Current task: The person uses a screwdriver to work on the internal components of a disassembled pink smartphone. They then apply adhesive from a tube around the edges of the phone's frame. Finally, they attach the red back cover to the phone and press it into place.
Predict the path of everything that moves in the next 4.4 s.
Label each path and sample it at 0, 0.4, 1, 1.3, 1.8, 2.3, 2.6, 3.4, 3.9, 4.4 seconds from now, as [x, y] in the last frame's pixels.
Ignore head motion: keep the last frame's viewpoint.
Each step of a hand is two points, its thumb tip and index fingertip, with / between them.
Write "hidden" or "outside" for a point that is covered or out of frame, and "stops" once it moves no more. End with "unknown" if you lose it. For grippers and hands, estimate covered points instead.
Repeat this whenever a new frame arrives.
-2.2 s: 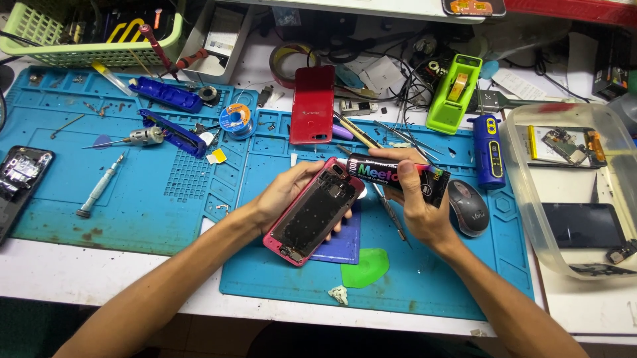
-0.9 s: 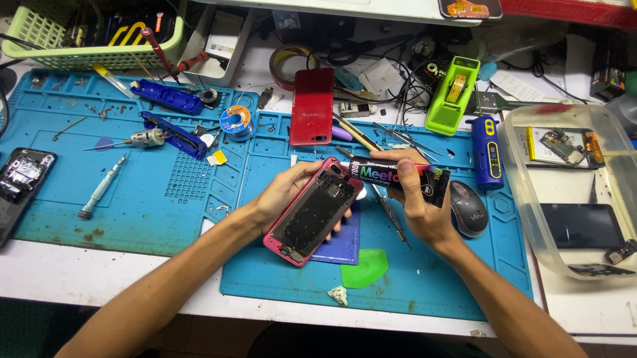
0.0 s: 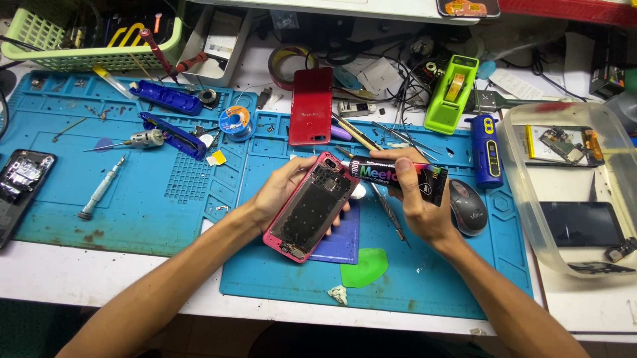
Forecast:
left hand: [315, 160]/[350, 188] [314, 159]/[350, 186] [312, 156]/[350, 181] [310, 154]/[349, 172] [305, 149]/[350, 164] [303, 150]/[347, 163] [302, 147]/[347, 161] [301, 148]/[341, 164] [300, 150]/[331, 167] [300, 150]/[331, 166]

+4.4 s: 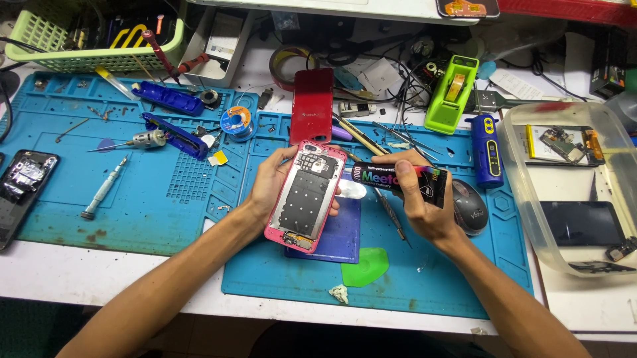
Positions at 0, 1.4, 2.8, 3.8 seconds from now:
black adhesive tube: [396, 178] [391, 186] [390, 184] [388, 189]
right hand: [400, 157]/[375, 159] [393, 170]/[366, 169] [393, 169]/[368, 170] [389, 172]/[363, 176]

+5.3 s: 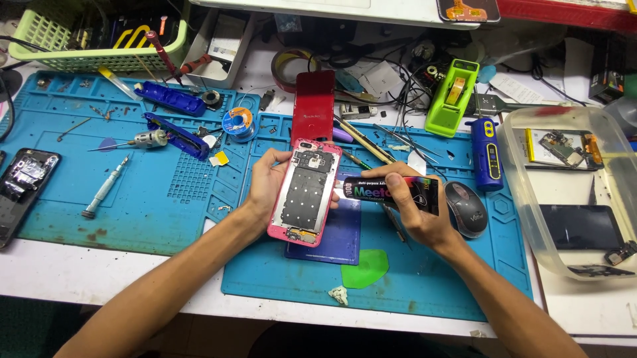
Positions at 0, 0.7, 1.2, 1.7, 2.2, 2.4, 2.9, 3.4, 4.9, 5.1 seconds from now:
pink smartphone with open back: [305, 193] [312, 173] stops
black adhesive tube: [388, 190] [402, 173] [396, 174] [390, 180] [390, 182] [390, 183] [389, 186] [388, 188] [387, 193] [388, 194]
left hand: [293, 154]/[329, 159] [293, 140]/[330, 144] [290, 141]/[329, 149] [291, 141]/[329, 147] [290, 142]/[326, 145] [290, 142]/[326, 144] [287, 142]/[324, 143] [285, 138]/[324, 140] [280, 137]/[318, 134] [279, 137]/[318, 135]
right hand: [388, 173]/[364, 174] [413, 156]/[381, 152] [403, 157]/[374, 154] [393, 163]/[367, 160] [392, 163]/[366, 162] [393, 165]/[367, 165] [393, 166]/[367, 168] [389, 170]/[362, 173] [389, 177]/[363, 179] [389, 178]/[363, 181]

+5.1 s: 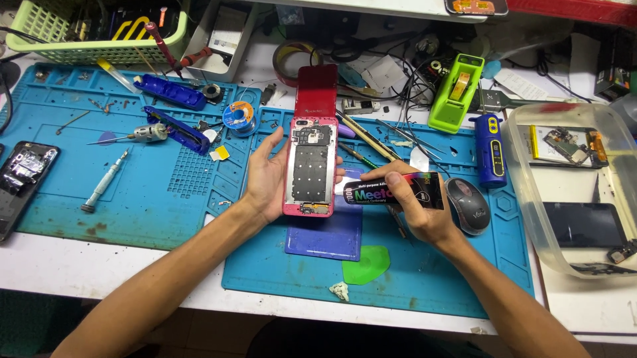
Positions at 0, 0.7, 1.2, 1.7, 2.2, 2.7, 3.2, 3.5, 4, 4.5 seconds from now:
pink smartphone with open back: [311, 168] [309, 165] [310, 164] [314, 166] [315, 165] [318, 166] [323, 166] [325, 167] [330, 171] [332, 172]
black adhesive tube: [390, 190] [388, 196] [384, 202] [379, 203] [374, 204] [368, 206] [363, 208] stops
left hand: [280, 131]/[319, 130] [276, 130]/[318, 127] [276, 132]/[319, 129] [278, 133]/[320, 129] [279, 131]/[320, 126] [283, 130]/[324, 127] [287, 131]/[325, 124] [288, 130]/[329, 123] [291, 132]/[337, 129] [293, 132]/[340, 130]
right hand: [391, 173]/[365, 177] [387, 177]/[361, 185] [378, 183]/[353, 189] [373, 189]/[351, 197] [368, 191]/[345, 195] [362, 194]/[340, 197] [356, 196]/[333, 198] [352, 198]/[332, 199] [354, 198]/[332, 198] [356, 192]/[334, 187]

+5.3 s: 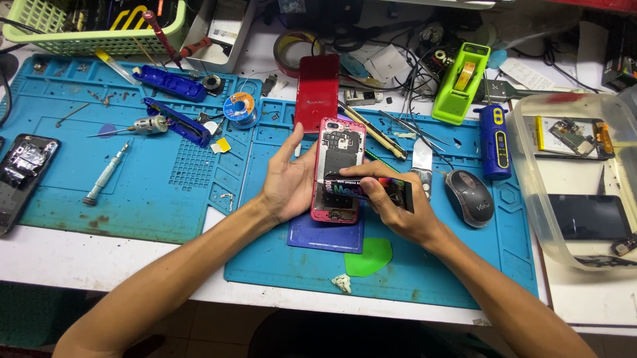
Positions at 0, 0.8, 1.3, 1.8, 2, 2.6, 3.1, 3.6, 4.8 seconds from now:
pink smartphone with open back: [338, 170] [341, 174] [342, 175] [342, 177] [343, 178] [345, 182] [345, 184] [346, 184] [323, 167]
black adhesive tube: [366, 189] [370, 183] [373, 179] [377, 173] [381, 172] [385, 167] [390, 163] [393, 161] [414, 113]
left hand: [298, 129]/[347, 129] [302, 128]/[352, 130] [302, 129]/[351, 129] [304, 129]/[357, 133] [304, 129]/[360, 136] [307, 131]/[364, 143] [306, 132]/[367, 144] [307, 134]/[366, 143] [293, 116]/[340, 122]
right hand: [364, 176]/[342, 170] [369, 172]/[349, 167] [368, 168]/[347, 160] [375, 160]/[353, 151] [378, 161]/[355, 153] [386, 153]/[362, 146] [393, 150]/[371, 144] [399, 147]/[379, 137] [436, 142]/[419, 121]

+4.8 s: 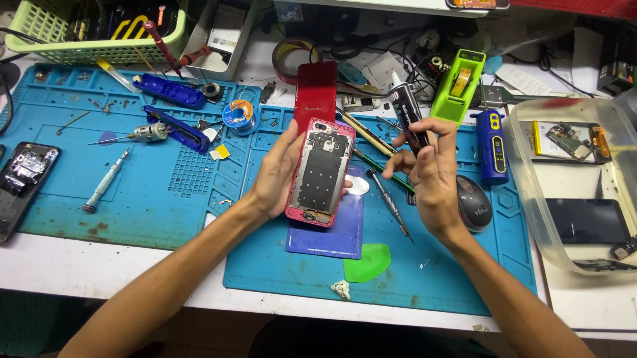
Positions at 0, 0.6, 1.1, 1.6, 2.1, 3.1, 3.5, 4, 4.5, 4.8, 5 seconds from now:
pink smartphone with open back: [320, 173] [305, 174] [337, 205] stops
black adhesive tube: [410, 119] [405, 123] [419, 128] [399, 165] [388, 178] [375, 183] [376, 184] [371, 191] [372, 188] [371, 191] [374, 194]
small white tube cap: hidden hidden hidden [297, 152] [318, 155] [328, 162] [328, 164] [338, 183] [345, 179] [343, 178] [345, 184]
left hand: [291, 124]/[338, 129] [281, 110]/[316, 126] [313, 132]/[323, 149] [303, 156]/[289, 151] [329, 162]/[331, 151] [336, 165]/[343, 159] [336, 167]/[344, 161] [346, 188]/[339, 189] [344, 177]/[336, 191] stops
right hand: [432, 148]/[416, 128] [421, 146]/[420, 120] [433, 132]/[407, 112] [374, 168]/[376, 174] [358, 190]/[367, 188] [355, 193]/[373, 185] [357, 195]/[372, 185] [368, 201]/[375, 182] [369, 197]/[377, 180] [361, 201]/[373, 180] [357, 209]/[371, 181]

